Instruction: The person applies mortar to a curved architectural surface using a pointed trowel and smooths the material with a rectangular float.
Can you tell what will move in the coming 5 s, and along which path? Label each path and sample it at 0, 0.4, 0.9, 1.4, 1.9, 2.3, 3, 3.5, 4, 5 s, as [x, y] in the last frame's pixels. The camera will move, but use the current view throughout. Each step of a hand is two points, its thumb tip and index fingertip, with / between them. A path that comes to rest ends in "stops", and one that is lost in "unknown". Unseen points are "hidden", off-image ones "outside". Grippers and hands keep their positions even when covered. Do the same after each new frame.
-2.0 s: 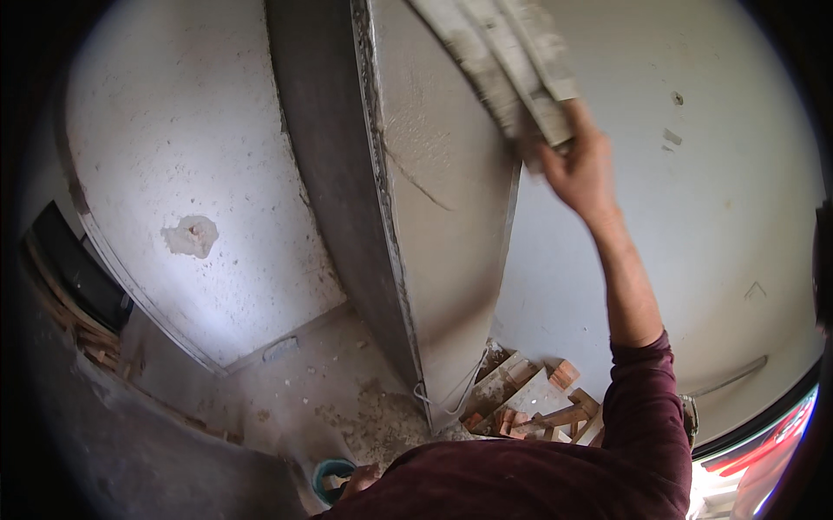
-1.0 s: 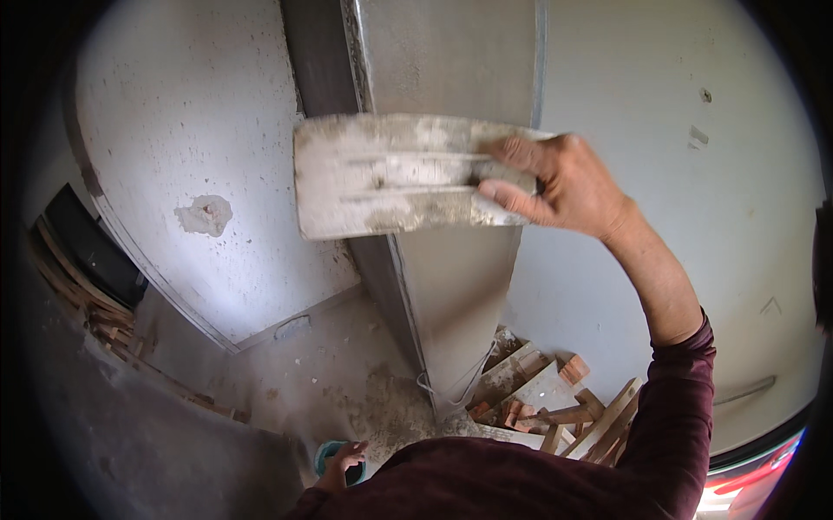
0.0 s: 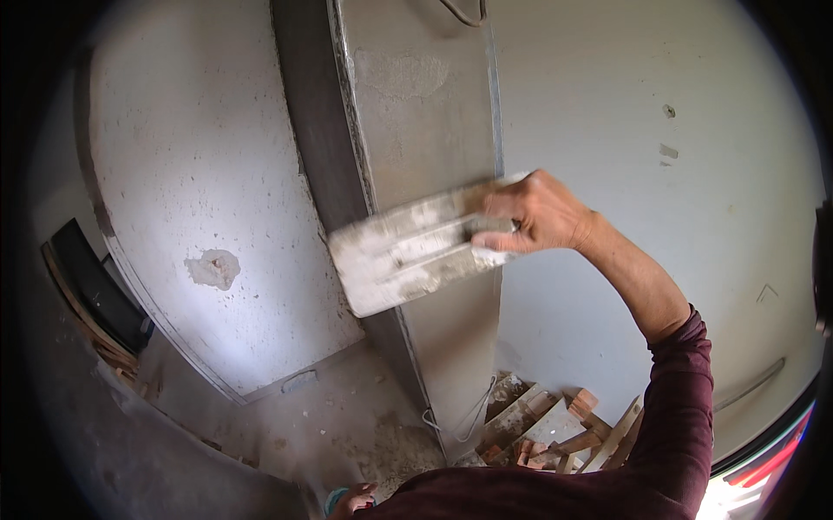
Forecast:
rectangular plastering float: [432, 243] [410, 59] [439, 274] [420, 104] [446, 303] [418, 70] [427, 54] [437, 240] [434, 93] [449, 54]
left hand: [373, 486]/[374, 486] [366, 453]/[368, 453] [333, 463]/[337, 459] [353, 482]/[356, 478] [345, 445]/[345, 444] [330, 396]/[334, 392] [338, 470]/[338, 468] [335, 452]/[338, 451] [327, 288]/[312, 248] [375, 213]/[342, 119]
right hand: [482, 242]/[481, 213] [463, 42]/[481, 60] [509, 236]/[509, 236] [485, 78]/[500, 87] [501, 274]/[506, 272] [487, 66]/[496, 71] [491, 39]/[503, 52] [501, 201]/[514, 207] [499, 83]/[518, 95] [512, 40]/[529, 56]

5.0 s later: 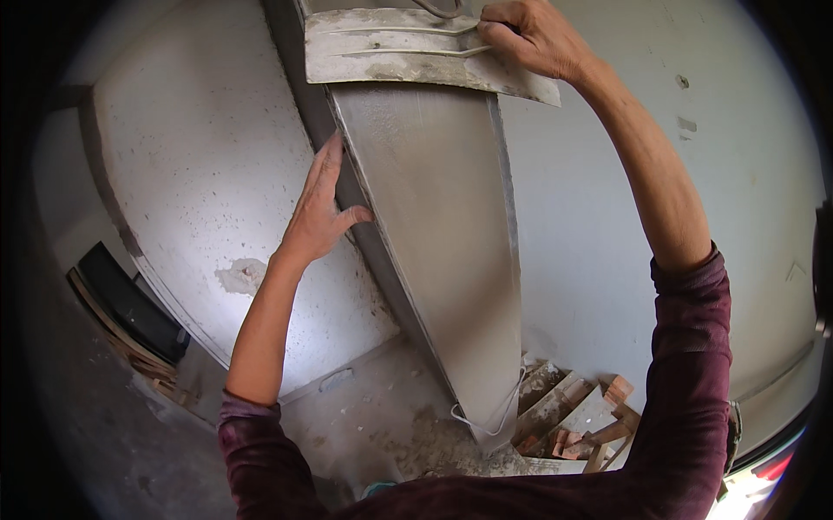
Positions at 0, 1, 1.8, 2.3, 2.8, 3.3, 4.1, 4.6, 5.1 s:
rectangular plastering float: [429, 52] [433, 171] [506, 372] [530, 383] [504, 399] [494, 385] [529, 256] [482, 322] [435, 320]
left hand: [379, 219]/[337, 131] [343, 241]/[304, 154] [386, 282]/[330, 189] [392, 298]/[393, 258] [400, 290]/[390, 246] unknown
right hand: [491, 27]/[513, 41] [499, 134]/[509, 142] [550, 361]/[552, 362] [548, 386]/[528, 394] [521, 399]/[505, 403] [508, 388]/[491, 391] [610, 213]/[559, 237] [485, 366]/[484, 372] [445, 358]/[449, 370]

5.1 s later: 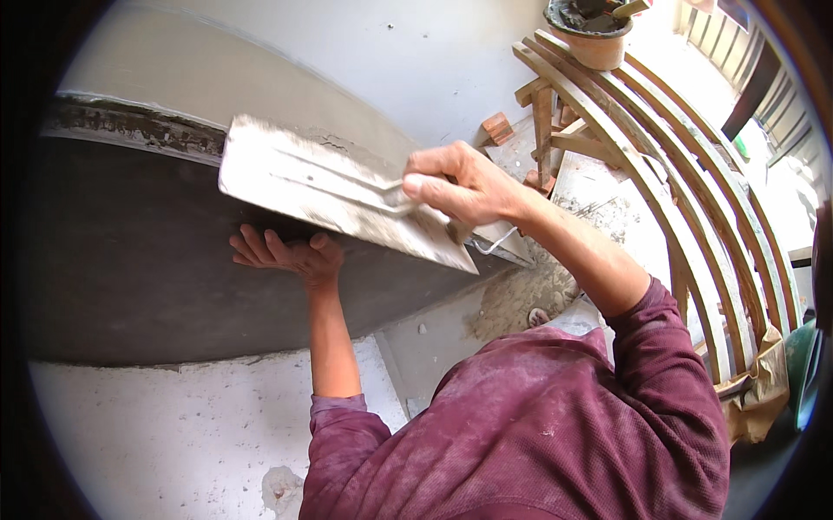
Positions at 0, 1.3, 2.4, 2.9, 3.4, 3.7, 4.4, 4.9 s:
rectangular plastering float: [345, 192] [462, 174] [354, 9] [511, 165] [473, 197] [460, 182] [459, 195] [349, 106]
left hand: [315, 237]/[266, 223] [318, 250]/[265, 231] [314, 244]/[260, 227] [341, 232]/[278, 224] unknown
right hand: [408, 182]/[427, 198] [458, 149]/[460, 171] outside/[216, 33] [516, 137]/[498, 153] [480, 181]/[483, 204] [471, 156]/[476, 188] [464, 174]/[470, 199] [330, 43]/[328, 82]

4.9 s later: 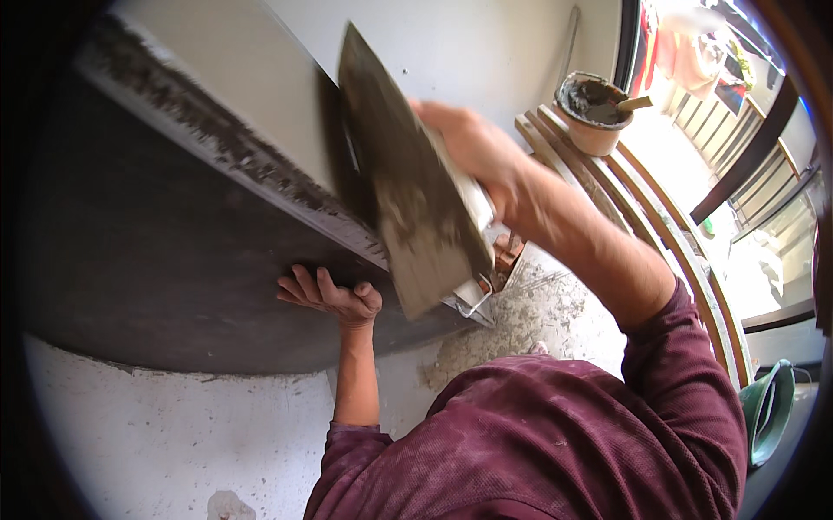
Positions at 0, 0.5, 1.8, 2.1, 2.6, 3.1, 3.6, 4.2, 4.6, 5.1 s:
rectangular plastering float: [410, 175] [484, 139] [463, 248] [516, 179] [531, 212] [554, 230] [548, 212] [540, 186] [531, 192] [545, 156]
pointed trowel with wooden handle: [621, 107] [621, 107] [621, 107] [621, 107] [621, 107] [619, 112] [633, 83] [622, 87] [614, 91] [623, 110]
left hand: [361, 288]/[318, 266] [414, 346]/[399, 316] [463, 387]/[464, 390] [495, 307]/[516, 317] [527, 245]/[552, 242] [541, 252]/[563, 245] [537, 241]/[552, 235] [523, 214]/[543, 200] [514, 216]/[532, 205] [537, 175]/[553, 167]
right hand: [407, 105]/[398, 146] [543, 52]/[519, 76] [468, 230]/[467, 257] [507, 177]/[486, 167] [558, 197]/[547, 201] [628, 112]/[632, 106] [664, 81]/[644, 82] [630, 95]/[637, 98] [620, 111]/[629, 119] [646, 114]/[659, 132]

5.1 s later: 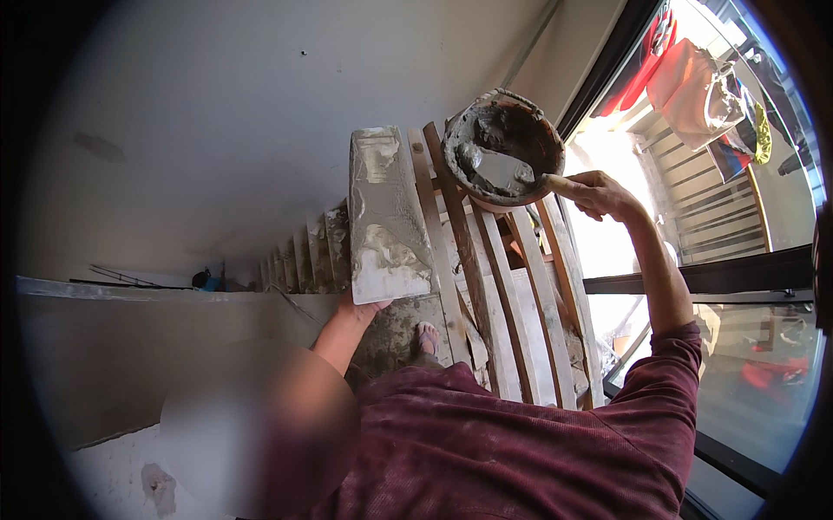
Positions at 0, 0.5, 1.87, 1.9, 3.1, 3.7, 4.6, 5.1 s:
rectangular plastering float: [388, 214] [443, 161] [352, 309] [351, 313] [280, 329] [301, 309] [253, 338] [301, 311]
pointed trowel with wooden handle: [518, 175] [513, 149] [504, 182] stops
left hand: [369, 240]/[395, 231] [420, 172]/[451, 172] [339, 345]/[358, 333] [340, 353]/[357, 341] [117, 379]/[95, 358] stops
right hand: [565, 182]/[579, 209] [561, 218]/[564, 192] [347, 328]/[350, 304] [344, 334]/[348, 307] [293, 336]/[299, 334] [308, 319]/[311, 314] [245, 326]/[245, 317] [308, 321]/[303, 317]

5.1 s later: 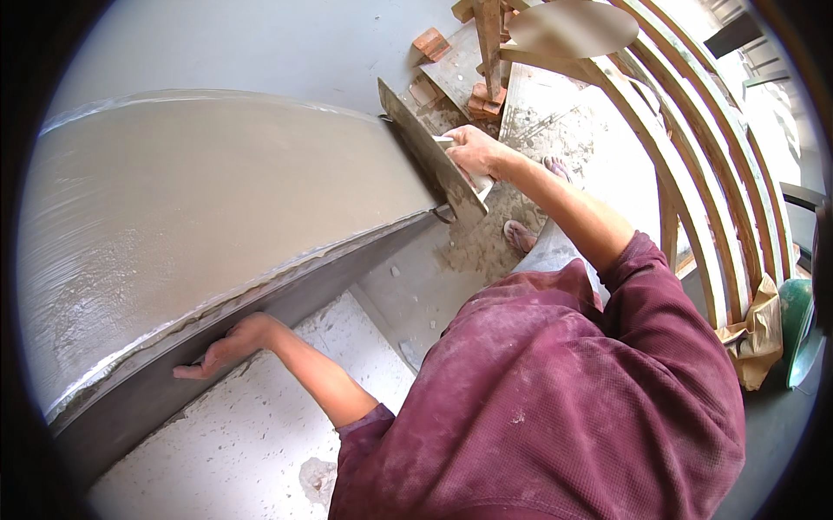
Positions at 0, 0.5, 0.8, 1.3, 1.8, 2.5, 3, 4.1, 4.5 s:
rectangular plastering float: [433, 149] [404, 147] [370, 95] [574, 89] [587, 99] [422, 151] [393, 149] [431, 150] [396, 142]
left hand: [206, 366]/[176, 364] [210, 359]/[176, 358] [234, 342]/[203, 343] [464, 205]/[461, 196] [461, 198]/[464, 193] [479, 207]/[472, 196] [452, 304]/[446, 295] [222, 333]/[186, 345] [222, 343]/[186, 349]
right hand: [448, 156]/[438, 157] [412, 142]/[402, 145] [320, 57]/[292, 62] [583, 96]/[569, 91] [604, 117]/[594, 115] [447, 147]/[442, 151] [418, 146]/[407, 146] [440, 152]/[427, 154] [402, 144]/[388, 150]

